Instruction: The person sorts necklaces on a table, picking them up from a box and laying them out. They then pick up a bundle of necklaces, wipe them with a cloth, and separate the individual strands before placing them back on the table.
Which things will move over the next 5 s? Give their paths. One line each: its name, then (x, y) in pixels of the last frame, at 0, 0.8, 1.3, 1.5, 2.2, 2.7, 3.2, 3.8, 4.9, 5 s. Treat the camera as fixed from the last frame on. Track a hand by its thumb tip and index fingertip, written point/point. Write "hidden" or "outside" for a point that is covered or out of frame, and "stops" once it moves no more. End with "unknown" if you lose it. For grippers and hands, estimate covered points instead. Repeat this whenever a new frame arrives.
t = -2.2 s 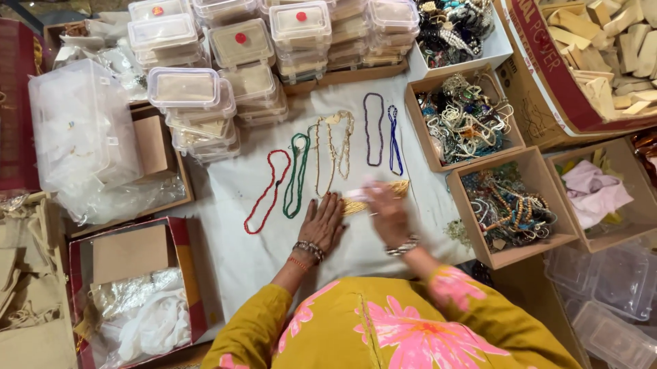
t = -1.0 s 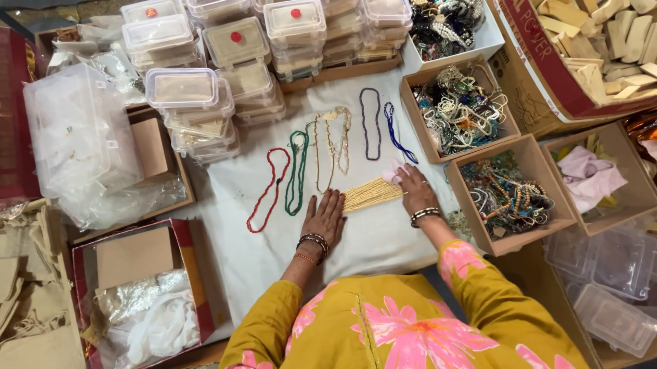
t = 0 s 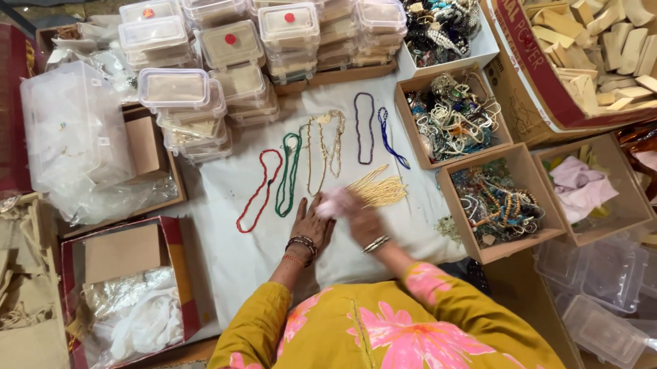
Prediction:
bundle of golden bead necklaces: (376, 191) (373, 186) (363, 194) (366, 188) (370, 185) (375, 186) (364, 191) (355, 195) (392, 173) (411, 165)
small pink wiping cloth: (332, 206) (325, 205) (352, 187) (350, 191) (345, 190) (338, 200) (395, 173) (400, 190) stops
left hand: (332, 220)/(331, 199) (330, 222)/(328, 207) (332, 217)/(331, 195) (329, 218)/(328, 199) (326, 219)/(324, 202) (331, 218)/(331, 195) (327, 216)/(329, 196) (325, 213)/(311, 201) (393, 160)/(389, 155) (409, 155)/(405, 150)
right hand: (354, 214)/(341, 196) (351, 214)/(328, 199) (374, 196)/(354, 181) (368, 206)/(347, 193) (366, 202)/(346, 188) (356, 199)/(344, 190) (411, 185)/(400, 170) (412, 199)/(407, 188) stops

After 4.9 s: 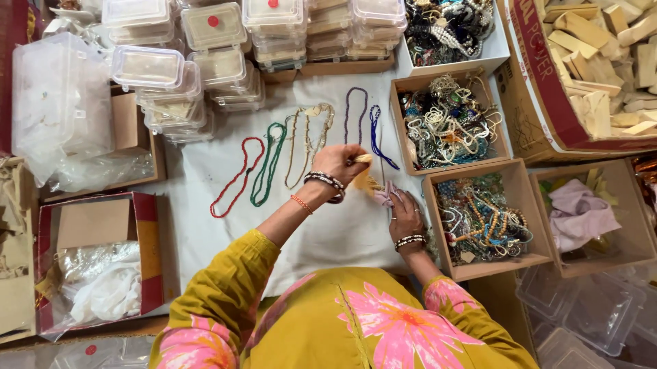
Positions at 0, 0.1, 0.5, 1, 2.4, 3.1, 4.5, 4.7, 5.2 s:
bundle of golden bead necklaces: (364, 177) (380, 172) (343, 201) (346, 194) (328, 214) (328, 212) (334, 208) (330, 211) (336, 207)
small pink wiping cloth: (385, 194) (385, 196) (388, 192) (302, 217) (335, 196) (346, 186) (360, 172) (342, 178) (364, 174)
left hand: (367, 164)/(364, 158) (378, 161)/(376, 155) (306, 238)/(312, 230) (302, 242)/(305, 234) stops
right hand: (395, 208)/(392, 193) (396, 209)/(393, 193) (398, 206)/(394, 193) (317, 227)/(304, 214) (350, 211)/(327, 194) (366, 202)/(345, 181) (371, 189)/(353, 170) (349, 189)/(342, 176) (375, 187)/(367, 170)

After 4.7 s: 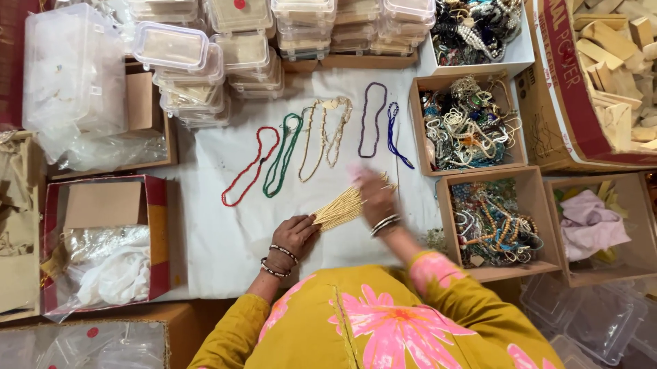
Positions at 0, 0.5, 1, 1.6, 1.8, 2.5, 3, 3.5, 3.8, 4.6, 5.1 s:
bundle of golden bead necklaces: (345, 206) (352, 203) (344, 210) (343, 209) (352, 205) (353, 203) (348, 207) (366, 194) (346, 203) (360, 197) (410, 189)
small pink wiping cloth: (359, 173) (381, 171) (353, 189) (341, 196) (380, 168) (384, 168) (371, 181) (325, 214) (364, 188) (409, 184) (402, 180)
left hand: (316, 232)/(317, 226) (315, 232)/(316, 226) (316, 234)/(317, 226) (315, 233)/(316, 225) (314, 232)/(316, 226) (315, 231)/(316, 225) (315, 232)/(316, 225) (316, 232)/(316, 225) (316, 232)/(317, 224) (324, 219)/(326, 216) (378, 185)/(382, 181)
right hand: (365, 185)/(359, 172) (391, 185)/(384, 167) (367, 204)/(349, 186) (353, 217)/(339, 198) (388, 187)/(382, 167) (391, 185)/(383, 167) (386, 199)/(373, 177) (349, 227)/(331, 216) (380, 206)/(368, 190) (410, 200)/(410, 189) (412, 213)/(411, 197)

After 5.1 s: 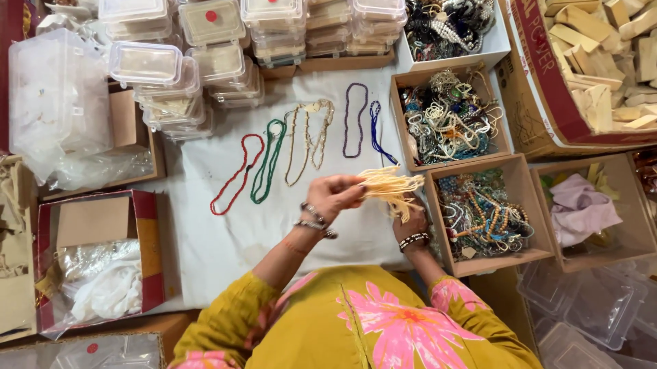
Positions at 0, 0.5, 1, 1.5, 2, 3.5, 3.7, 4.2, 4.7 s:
bundle of golden bead necklaces: (390, 188) (342, 204) (339, 207) (357, 198) (336, 212) (360, 202) (333, 214) (358, 201) (342, 209)
small pink wiping cloth: (387, 180) (377, 175) (363, 180) (308, 205) (321, 196) (296, 221) (331, 193) (306, 214) (373, 169)
left hand: (359, 186)/(363, 182) (308, 233)/(309, 228) stops
right hand: (401, 212)/(399, 196) (381, 189)/(380, 181) (370, 194)/(365, 183) (315, 225)/(307, 211) (336, 205)/(327, 195) (314, 225)/(303, 210) (340, 205)/(331, 188) (318, 218)/(310, 203) (374, 184)/(370, 169)

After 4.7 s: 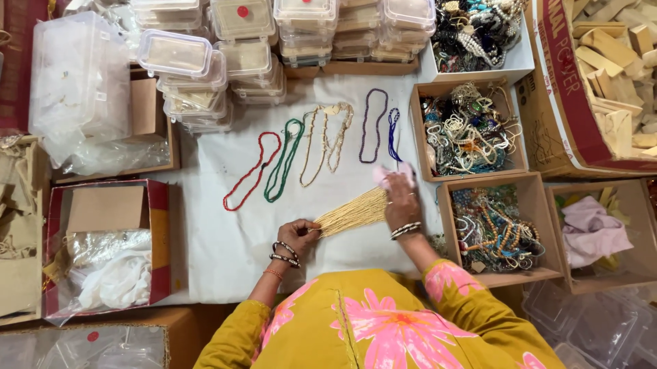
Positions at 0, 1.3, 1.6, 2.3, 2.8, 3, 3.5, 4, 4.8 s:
bundle of golden bead necklaces: (355, 212) (360, 212) (373, 204) (358, 211) (355, 199) (350, 213) (360, 202) (361, 204) (359, 210)
small pink wiping cloth: (392, 175) (390, 187) (413, 193) (416, 191) (330, 207) (373, 180) (325, 208) (324, 204) (308, 229)
left hand: (317, 233)/(319, 227) (319, 234)/(321, 229) (344, 197)/(342, 196) (316, 247)/(322, 243) (310, 248)/(315, 244) (309, 242)/(311, 237) (306, 239)/(305, 236) (305, 238)/(304, 237) (307, 239)/(308, 232)
right hand: (392, 190)/(390, 175) (399, 206)/(391, 192) (415, 211)/(417, 198) (418, 206)/(421, 194) (340, 230)/(325, 216) (390, 199)/(375, 180) (344, 225)/(324, 213) (342, 218)/(327, 205) (331, 233)/(316, 228)

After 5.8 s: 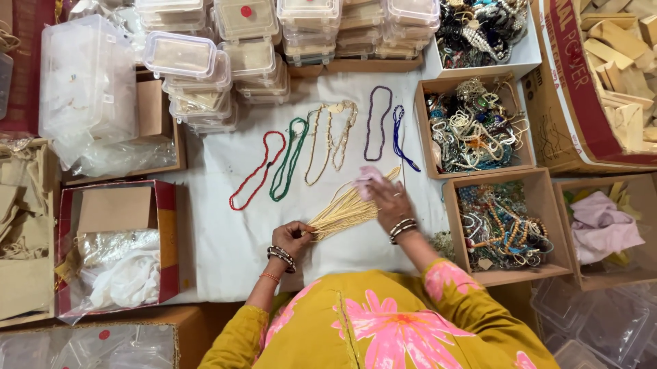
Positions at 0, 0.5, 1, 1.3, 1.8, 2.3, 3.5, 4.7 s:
bundle of golden bead necklaces: (345, 211) (364, 197) (343, 210) (355, 199) (365, 197) (348, 206) (392, 170) (346, 208)
small pink wiping cloth: (369, 180) (322, 217) (365, 180) (335, 199) (319, 212) (379, 170) (413, 181) (348, 182)
left hand: (309, 235)/(312, 230) (309, 233)/(311, 231) (310, 234)/(312, 230) (309, 234)/(311, 230) (310, 233)/(309, 231) (309, 233)/(310, 230) (381, 197)/(383, 197) (315, 230)/(316, 229)
right hand: (384, 201)/(366, 186) (343, 234)/(325, 224) (381, 200)/(367, 182) (357, 217)/(338, 203) (346, 225)/(326, 212) (391, 191)/(382, 174) (411, 201)/(416, 189) (360, 194)/(345, 182)

